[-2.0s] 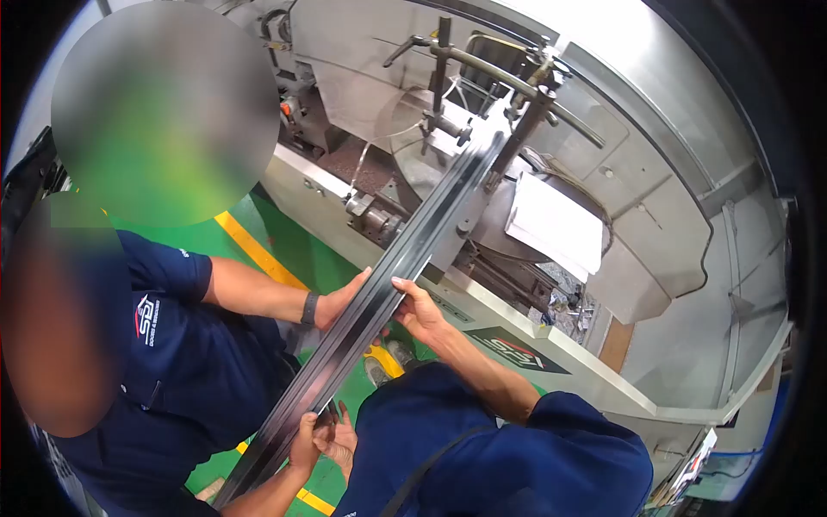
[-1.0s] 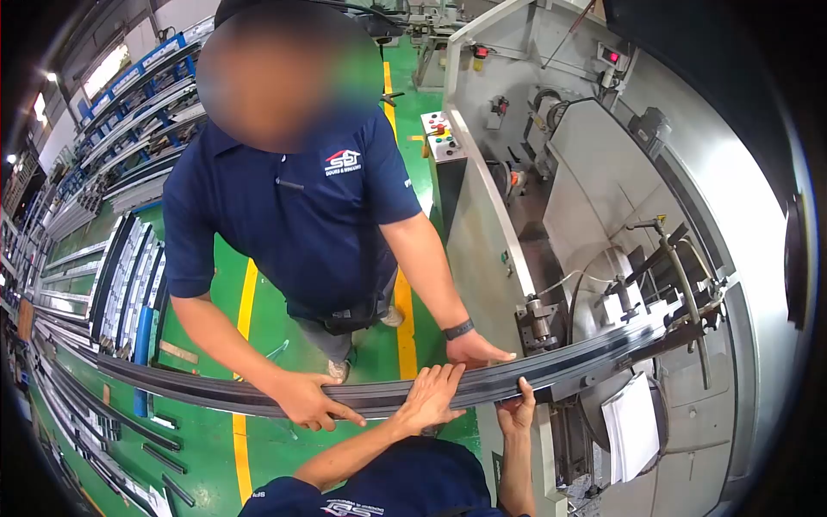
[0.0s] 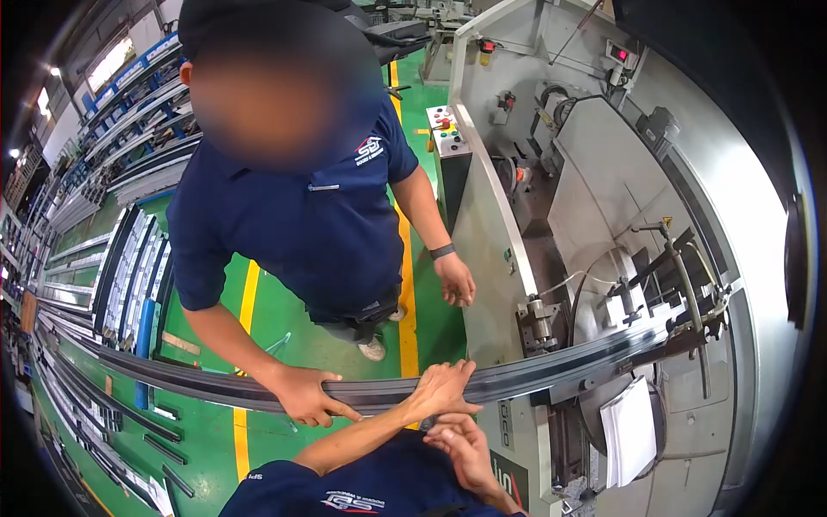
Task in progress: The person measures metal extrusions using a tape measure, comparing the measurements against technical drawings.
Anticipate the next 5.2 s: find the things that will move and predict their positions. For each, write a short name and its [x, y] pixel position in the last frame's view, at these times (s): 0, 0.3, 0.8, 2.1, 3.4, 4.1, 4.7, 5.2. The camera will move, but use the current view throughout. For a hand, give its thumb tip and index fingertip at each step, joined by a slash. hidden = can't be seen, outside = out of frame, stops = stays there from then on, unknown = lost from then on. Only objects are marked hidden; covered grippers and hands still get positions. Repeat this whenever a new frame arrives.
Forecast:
long dark aluminium extrusion: [377, 397] [377, 398] [404, 396] [495, 378] [470, 386] [470, 387] [470, 386] [458, 390]
left hand: [479, 407]/[463, 374] [470, 408]/[467, 369] [452, 414]/[440, 370] [453, 408]/[456, 363] [456, 413]/[454, 365] stops
right hand: [451, 424]/[446, 421] [445, 386]/[456, 351] [468, 406]/[484, 360] [609, 307]/[633, 300] [602, 307]/[616, 298] [601, 308]/[613, 300] stops

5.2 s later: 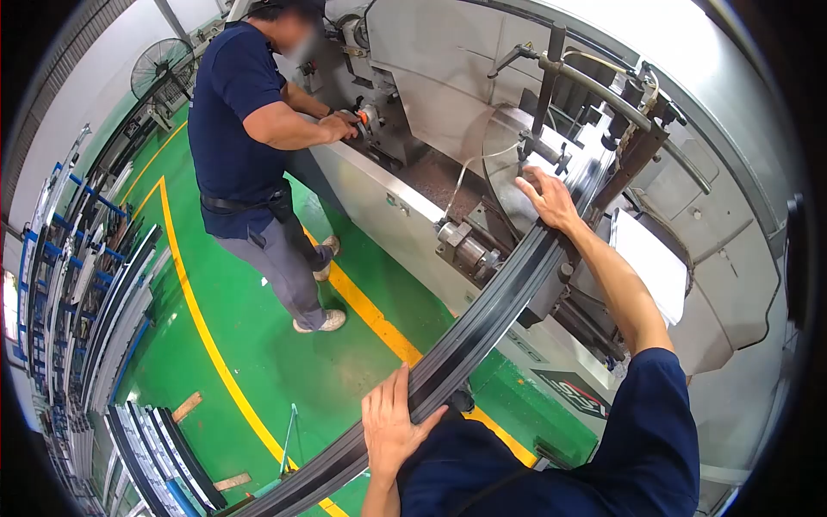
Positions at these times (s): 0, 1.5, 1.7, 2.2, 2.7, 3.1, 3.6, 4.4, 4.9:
right hand: [520, 182]/[527, 172] [519, 182]/[528, 181] [521, 181]/[534, 184] [521, 183]/[543, 200] stops

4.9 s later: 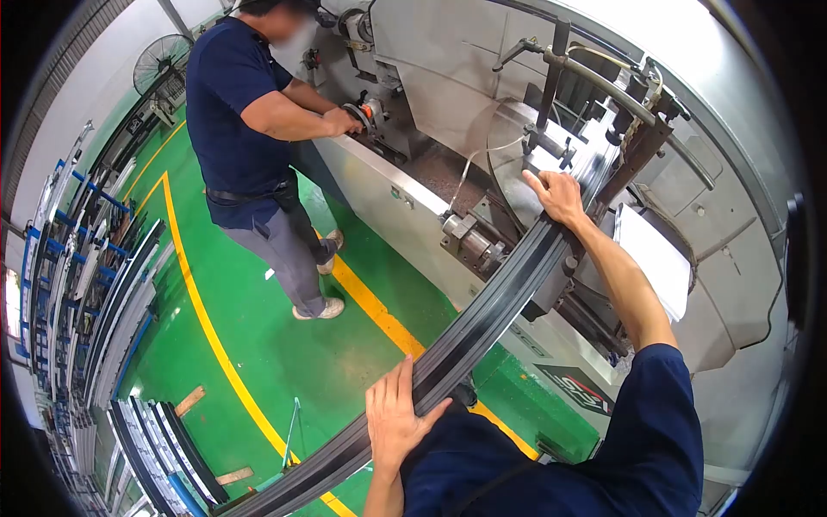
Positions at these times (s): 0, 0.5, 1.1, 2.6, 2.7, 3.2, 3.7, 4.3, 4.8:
long dark aluminium extrusion: [441, 364] [441, 365] [441, 364] [434, 371] [435, 372] [428, 379] [421, 384] [427, 381] [414, 390]
left hand: [451, 400]/[408, 358] [452, 401]/[409, 358] [450, 400]/[410, 357] [445, 399]/[409, 358] [443, 399]/[408, 358] [441, 400]/[408, 359] [440, 401]/[406, 361] stops
right hand: [526, 174]/[547, 193] [526, 174]/[548, 194] [526, 174]/[548, 193] [527, 175]/[543, 194] [536, 190]/[548, 204] [550, 355]/[552, 357] [502, 381]/[502, 376] [452, 432]/[452, 409] [434, 418]/[437, 392]

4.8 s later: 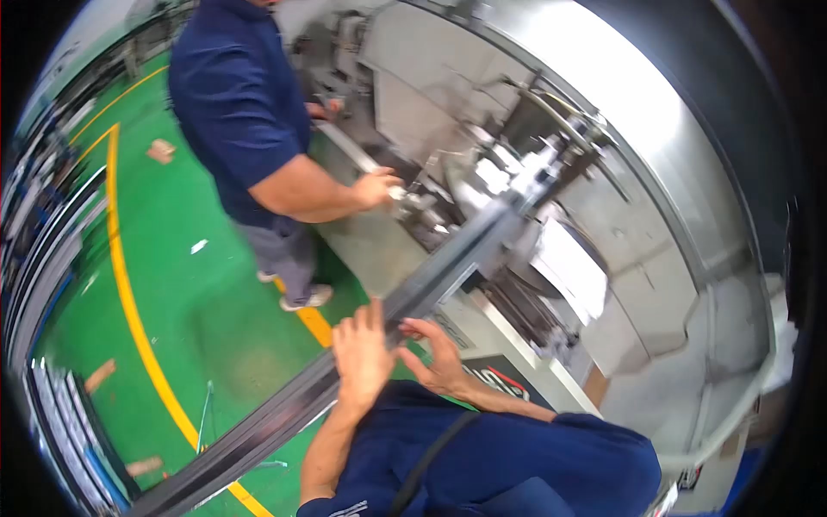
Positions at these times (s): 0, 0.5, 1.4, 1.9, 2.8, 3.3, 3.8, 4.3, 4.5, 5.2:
long dark aluminium extrusion: [381, 326] [212, 441] [199, 443] [208, 437] [225, 427] [366, 322] [363, 325] [356, 328] [229, 323] [229, 323]
left hand: [394, 347]/[376, 301] [373, 380]/[323, 347] [350, 397]/[291, 369] unknown
right hand: [401, 352]/[408, 321] [352, 313]/[346, 266] [355, 310]/[360, 293] unknown

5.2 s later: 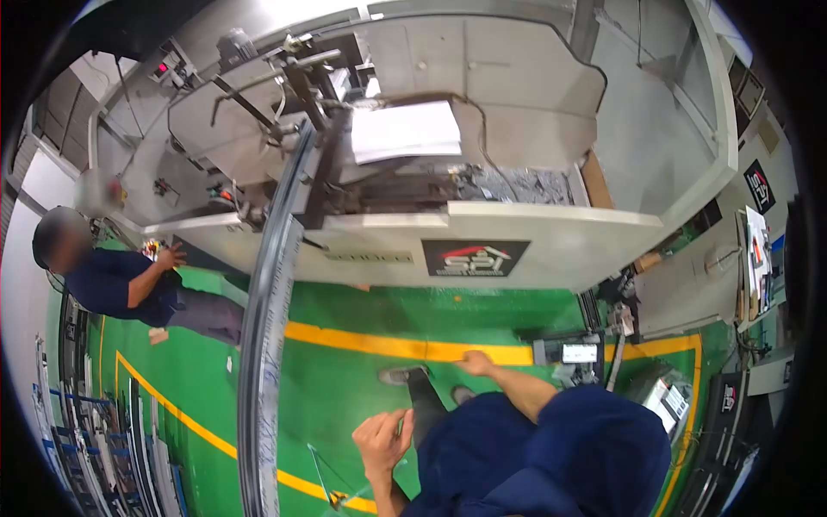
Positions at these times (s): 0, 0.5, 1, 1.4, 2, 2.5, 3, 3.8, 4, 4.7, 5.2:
left hand: [407, 412]/[403, 416] [486, 452]/[481, 458] [455, 483]/[447, 479] outside [489, 465]/[477, 457] [497, 507]/[491, 506] [503, 495]/[495, 491] [505, 508]/[497, 503] stops
right hand: [458, 367]/[469, 369] [558, 412]/[565, 417] [501, 445]/[507, 441] [543, 464]/[547, 461] [569, 444]/[571, 442] [579, 453]/[580, 452] [570, 439]/[570, 437] stops

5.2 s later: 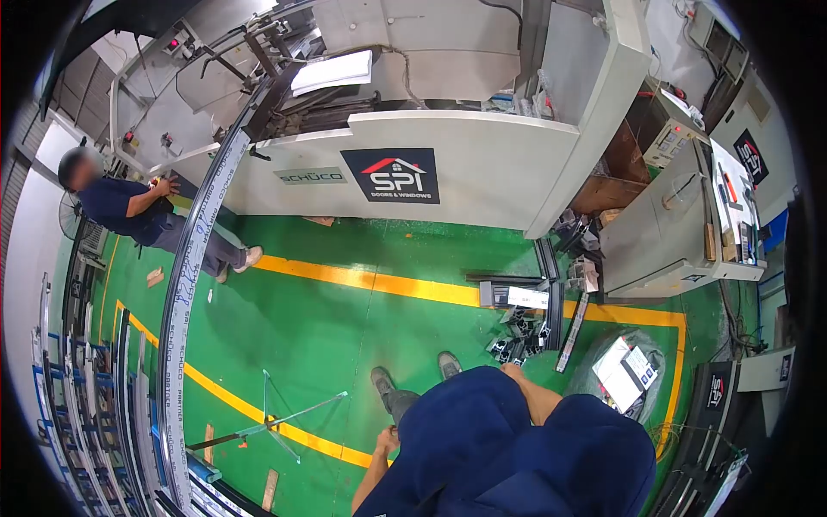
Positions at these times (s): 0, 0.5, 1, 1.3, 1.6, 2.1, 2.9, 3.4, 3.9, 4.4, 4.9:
left hand: [405, 431]/[395, 425] [405, 431]/[395, 424] [406, 430]/[395, 424] [406, 430]/[396, 424] [403, 430]/[395, 426] [413, 403]/[409, 398] [397, 431]/[396, 425] [395, 432]/[395, 425] [399, 431]/[396, 424] [397, 426]/[396, 421] [357, 430]/[339, 349]
right hand: [495, 372]/[497, 371] [496, 371]/[498, 370] [495, 372]/[498, 371] [495, 371]/[497, 370] [495, 371]/[497, 371] [496, 372]/[499, 369] [469, 375]/[473, 381] [451, 387]/[459, 393] [446, 374]/[455, 368] [486, 364]/[495, 362] [473, 354]/[480, 352]

